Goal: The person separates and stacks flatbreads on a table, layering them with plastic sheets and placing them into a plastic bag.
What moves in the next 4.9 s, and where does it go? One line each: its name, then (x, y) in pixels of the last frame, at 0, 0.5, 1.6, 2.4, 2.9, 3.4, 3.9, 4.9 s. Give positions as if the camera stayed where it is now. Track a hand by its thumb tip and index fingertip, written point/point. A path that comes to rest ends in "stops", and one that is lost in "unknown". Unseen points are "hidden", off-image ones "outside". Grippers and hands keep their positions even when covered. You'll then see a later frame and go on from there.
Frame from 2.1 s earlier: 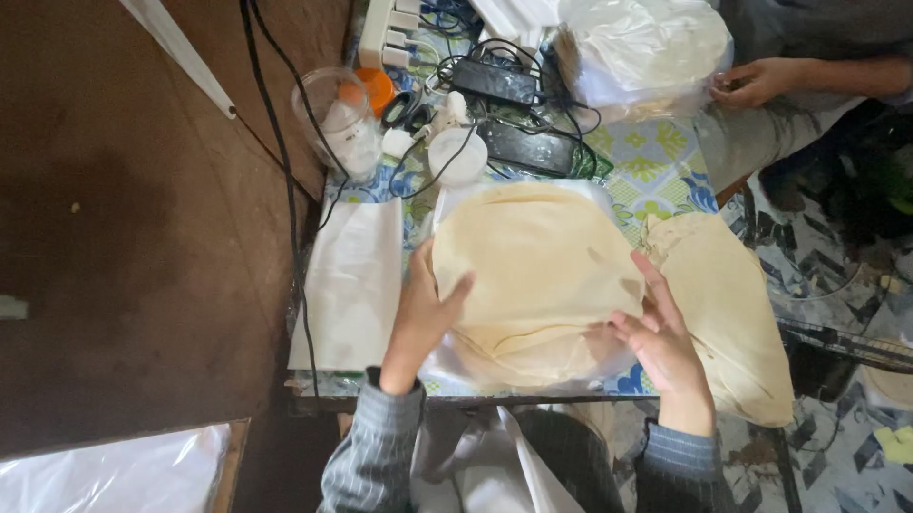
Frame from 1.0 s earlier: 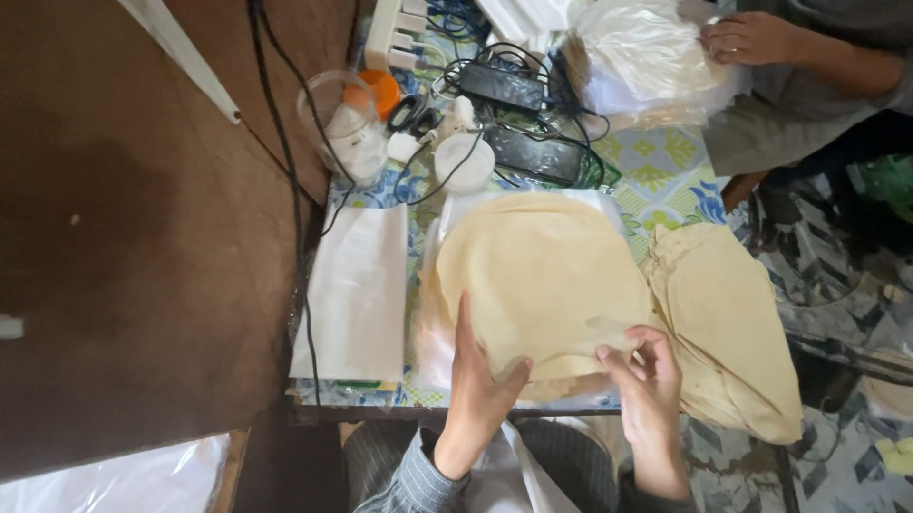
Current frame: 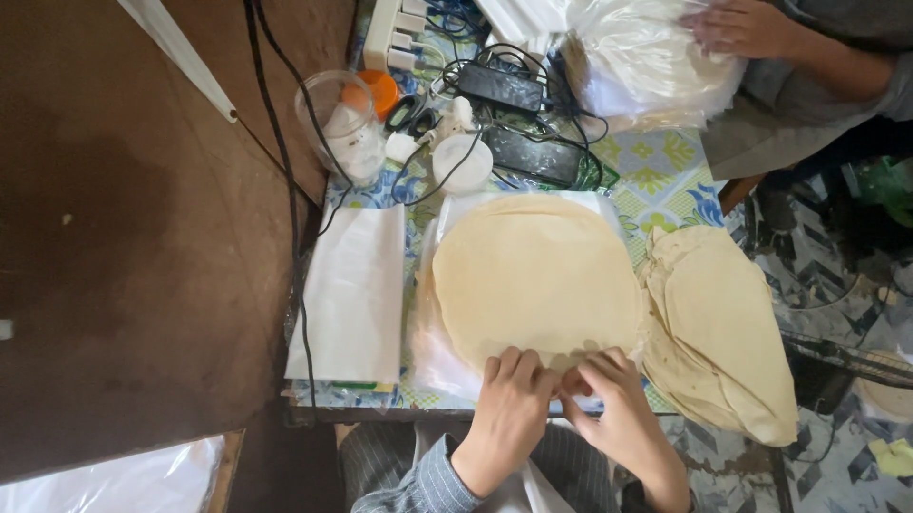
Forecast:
clear plastic sheet: (349, 294) (349, 294) (364, 290) (370, 284) (379, 299) (532, 269) (532, 288) (522, 282)
left hand: (545, 395)/(549, 386) (542, 416)/(549, 402) (380, 324)/(360, 304) (388, 339)/(352, 292) (378, 325)/(366, 291) (402, 294)/(399, 279) (443, 285)/(433, 287) (431, 320)/(427, 322)
right hand: (568, 396)/(572, 381) (547, 307)/(548, 276) (515, 312)/(530, 268) (376, 316)/(376, 298) (373, 290)/(381, 292) (629, 236)/(626, 238) (610, 301)/(654, 251) (613, 332)/(624, 304)

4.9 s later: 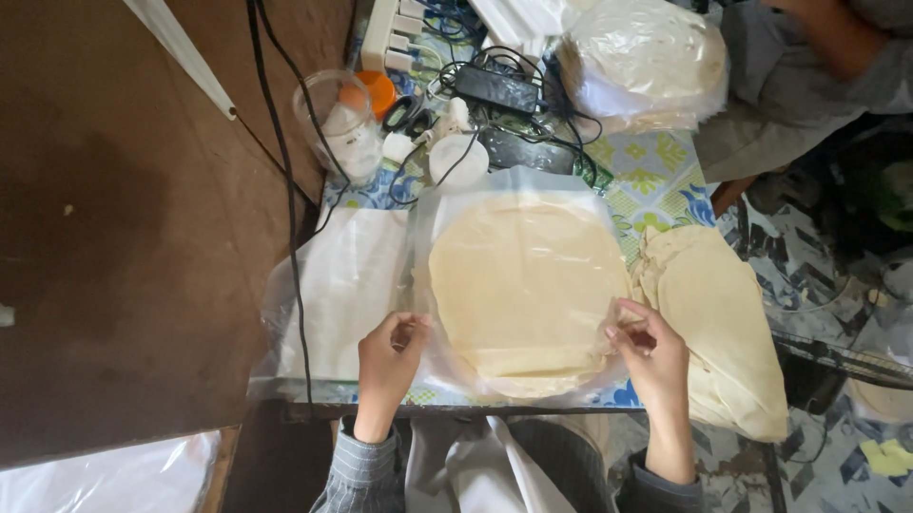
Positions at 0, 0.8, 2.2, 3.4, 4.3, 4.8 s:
left hand: (426, 319)/(422, 322) (447, 334)/(435, 324) (537, 287)/(482, 210) (557, 353)/(533, 279) (561, 362)/(531, 273) (561, 361)/(530, 271)
right hand: (608, 331)/(619, 304) (625, 366)/(626, 336) (543, 259)/(570, 204) (677, 322)/(690, 306) (715, 308)/(715, 308) (757, 295)/(751, 289)

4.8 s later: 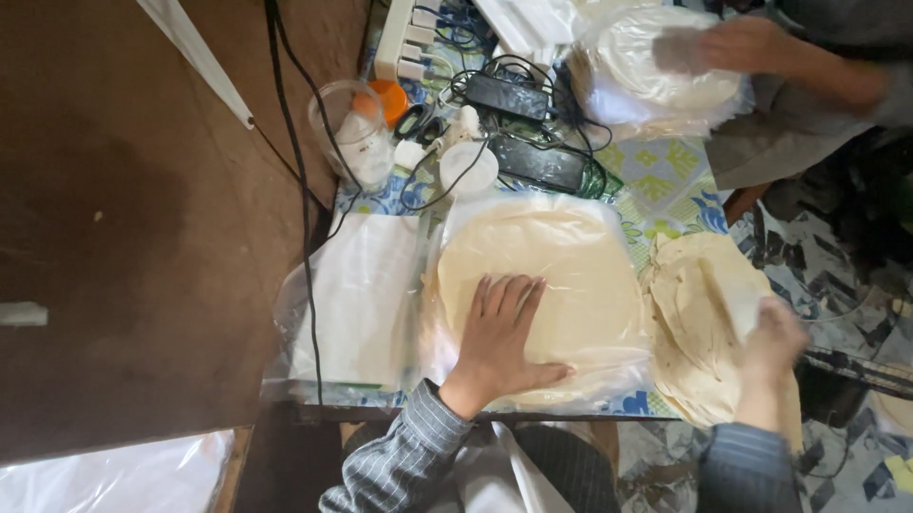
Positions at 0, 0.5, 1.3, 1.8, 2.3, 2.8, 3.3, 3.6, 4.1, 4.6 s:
round flatbread with brown spots: (742, 335) (877, 396) (553, 314) (542, 301) stops
left hand: (567, 372)/(537, 281) (566, 346)/(537, 318) (476, 289)/(475, 297) (462, 269)/(458, 266) (454, 269)/(447, 267) (471, 279)/(456, 263) (532, 305)/(490, 250) (521, 297)/(488, 248) (463, 264)/(451, 260) (464, 259)/(460, 250)
right hand: (764, 308)/(759, 302) (888, 426)/(857, 415) (616, 275)/(628, 250) (617, 248)/(624, 231) (618, 265)/(634, 228) (617, 281)/(643, 242) (644, 308)/(651, 269) (645, 303)/(657, 277) (637, 289)/(646, 262) (635, 298)/(630, 277)

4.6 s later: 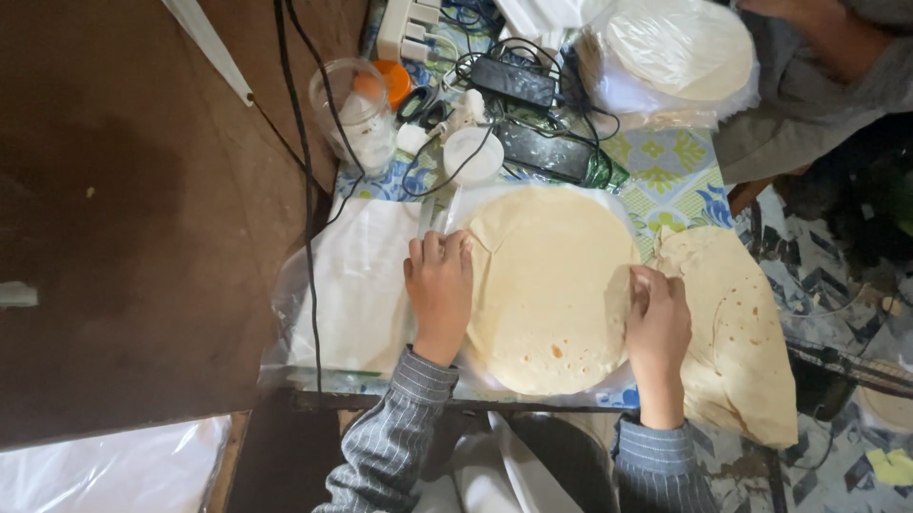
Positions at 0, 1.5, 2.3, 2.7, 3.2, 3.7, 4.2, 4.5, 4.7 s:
clear plastic sheet: (342, 295) (485, 270) (538, 329) (577, 246) (555, 294) (566, 286) (555, 287) stops
left hand: (469, 246)/(465, 237) (503, 368)/(502, 336) (511, 355)/(468, 277) (462, 274)/(437, 221) (454, 285)/(463, 275) (464, 239)/(464, 222) (477, 234)/(466, 225) (471, 233)/(489, 207) (470, 224)/(475, 197)
right hand: (642, 291)/(638, 269) (517, 326)/(497, 286) (587, 362)/(593, 341) (688, 325)/(711, 264) (666, 345)/(668, 294) (672, 258)/(667, 240) (621, 271)/(619, 232) (624, 269)/(631, 223) (623, 267)/(629, 225)

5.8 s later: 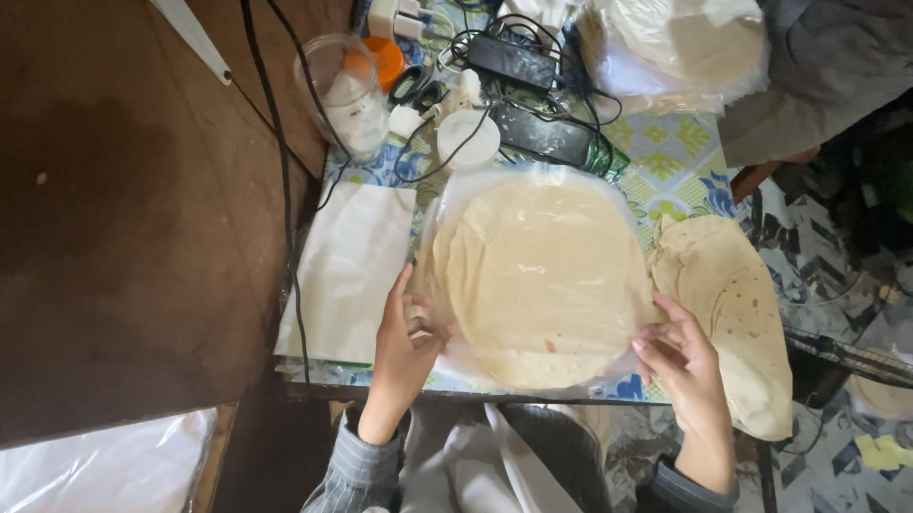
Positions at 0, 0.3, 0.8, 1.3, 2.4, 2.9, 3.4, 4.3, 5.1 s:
round pale flatbread: (732, 321) (732, 321) (732, 321) (732, 321) (756, 285) (751, 281) (742, 302) (748, 333) outside
left hand: (449, 334)/(408, 267) (451, 339)/(441, 296) (524, 263)/(483, 218) (529, 276)/(456, 221) (558, 307)/(554, 269) (556, 306)/(552, 268) (556, 309)/(552, 270) (557, 316)/(552, 277) (610, 378)/(572, 278)
right hand: (639, 347)/(653, 297) (632, 354)/(641, 308) (570, 263)/(601, 226) (701, 311)/(732, 295) (713, 308)/(744, 304) (721, 310)/(734, 292) (711, 321)/(716, 328) (770, 352)/(761, 345) (829, 444)/(813, 438)

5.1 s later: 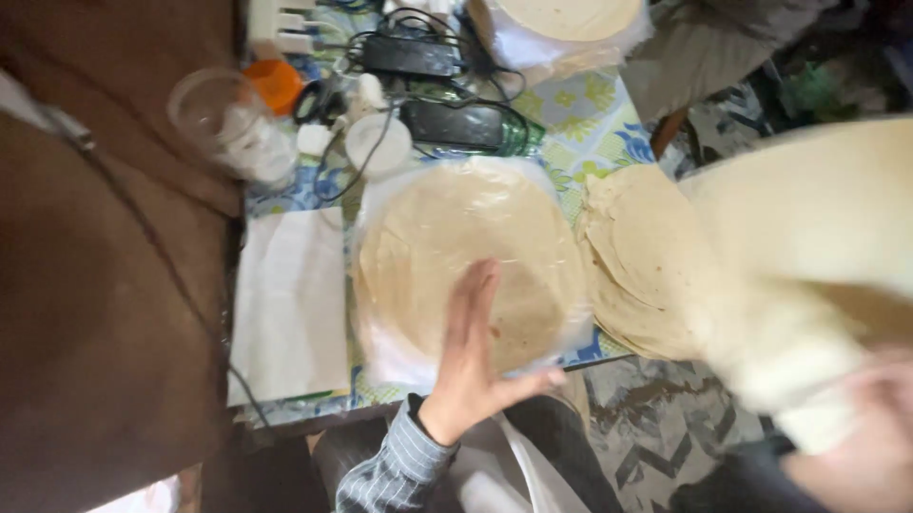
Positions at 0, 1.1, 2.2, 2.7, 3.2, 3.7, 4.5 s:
round pale flatbread: (806, 264) (488, 274) (478, 276) stops
left hand: (556, 366)/(497, 274) (405, 275)/(378, 237) (465, 310)/(463, 283) (478, 353)/(474, 326) (476, 366)/(463, 337) (449, 365)/(451, 349) (439, 379)/(446, 362)
right hand: (790, 373)/(774, 371) (571, 246)/(583, 211) (553, 244)/(554, 227) (516, 331)/(520, 270) (518, 333)/(521, 276) (519, 335)/(521, 275) (501, 341)/(517, 267)

